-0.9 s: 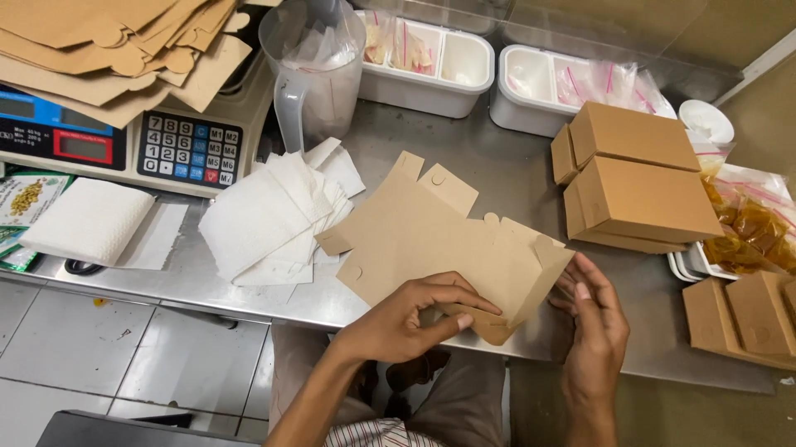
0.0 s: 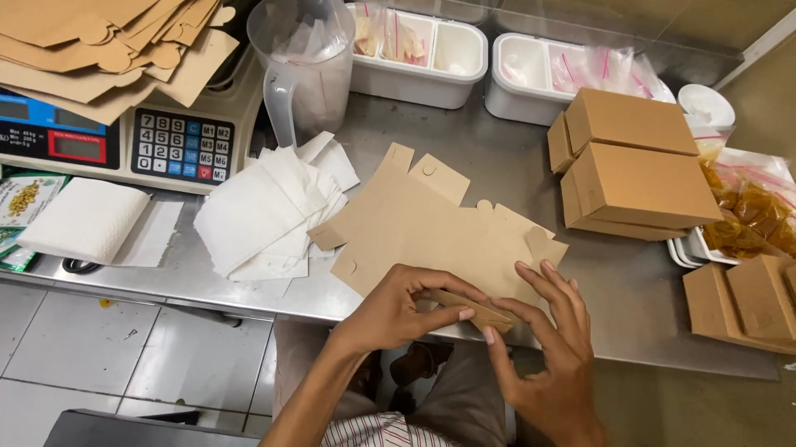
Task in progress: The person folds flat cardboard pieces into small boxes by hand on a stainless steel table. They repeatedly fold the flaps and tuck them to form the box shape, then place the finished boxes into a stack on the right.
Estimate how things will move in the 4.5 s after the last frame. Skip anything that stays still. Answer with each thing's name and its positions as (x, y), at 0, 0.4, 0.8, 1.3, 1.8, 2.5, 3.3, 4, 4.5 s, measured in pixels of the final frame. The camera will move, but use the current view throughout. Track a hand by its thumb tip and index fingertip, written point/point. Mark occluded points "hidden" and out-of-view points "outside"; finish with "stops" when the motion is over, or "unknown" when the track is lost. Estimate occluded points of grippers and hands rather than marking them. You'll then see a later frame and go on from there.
brown cardboard box blank: (438, 243) (440, 245) (446, 251) (475, 311) (459, 244) (425, 227) (430, 221) (435, 219) (437, 212)
left hand: (474, 313)/(488, 302) (474, 318)/(488, 304) (457, 343)/(471, 349) (465, 446)/(470, 434) (367, 223)/(371, 227) (390, 296)/(399, 278) (394, 308)/(385, 307) (396, 294)/(370, 298) (395, 288)/(371, 278)
right hand: (492, 330)/(493, 304) (570, 289)/(581, 260) (565, 284)/(589, 239) (607, 326)/(600, 290) (516, 346)/(496, 340) (400, 304)/(394, 297) (402, 270)/(396, 260) stops

